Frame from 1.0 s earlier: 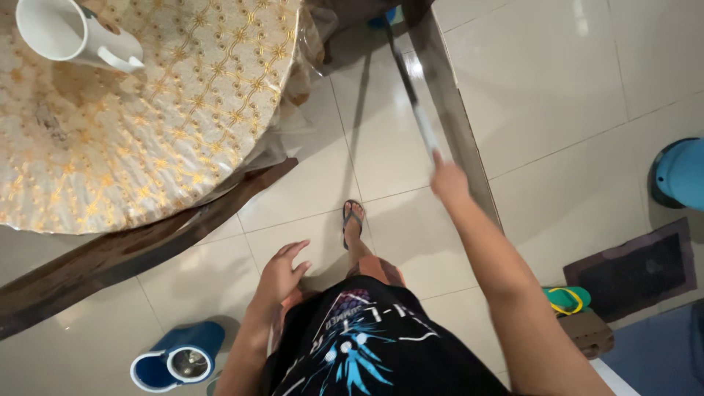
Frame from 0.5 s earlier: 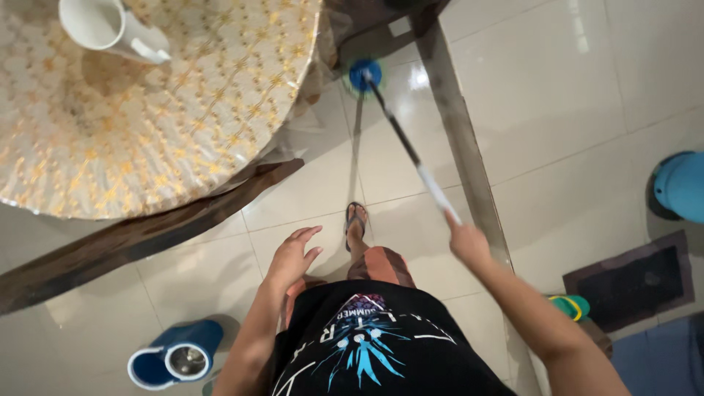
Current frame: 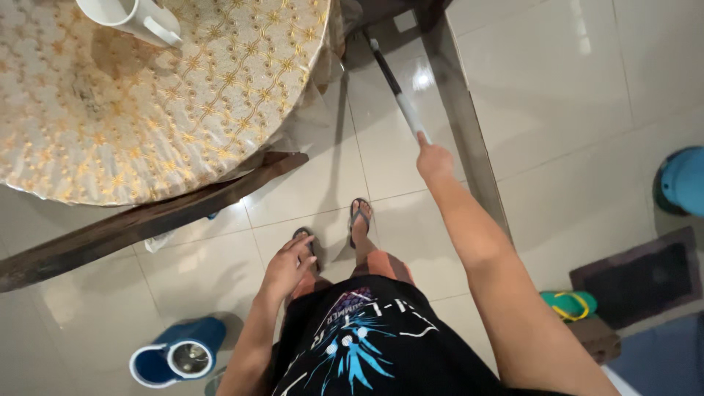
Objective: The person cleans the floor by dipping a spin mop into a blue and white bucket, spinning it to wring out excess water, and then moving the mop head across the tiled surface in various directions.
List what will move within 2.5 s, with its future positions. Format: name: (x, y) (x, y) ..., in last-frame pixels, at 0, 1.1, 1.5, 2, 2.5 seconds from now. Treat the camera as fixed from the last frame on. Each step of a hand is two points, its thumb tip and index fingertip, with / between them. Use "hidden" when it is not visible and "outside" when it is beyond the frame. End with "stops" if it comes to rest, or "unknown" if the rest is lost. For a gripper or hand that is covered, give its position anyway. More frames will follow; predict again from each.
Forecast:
blue spin mop with long handle: (396, 90) (398, 183) (388, 209) (376, 196) (400, 255)
left hand: (313, 258)/(312, 235) (250, 299)/(256, 277) (278, 307)/(282, 285) (292, 321)/(293, 298) (306, 317)/(309, 294)
right hand: (427, 150)/(422, 130) (408, 258)/(413, 237) (422, 305)/(420, 276) (406, 263)/(406, 245) (433, 350)/(433, 325)

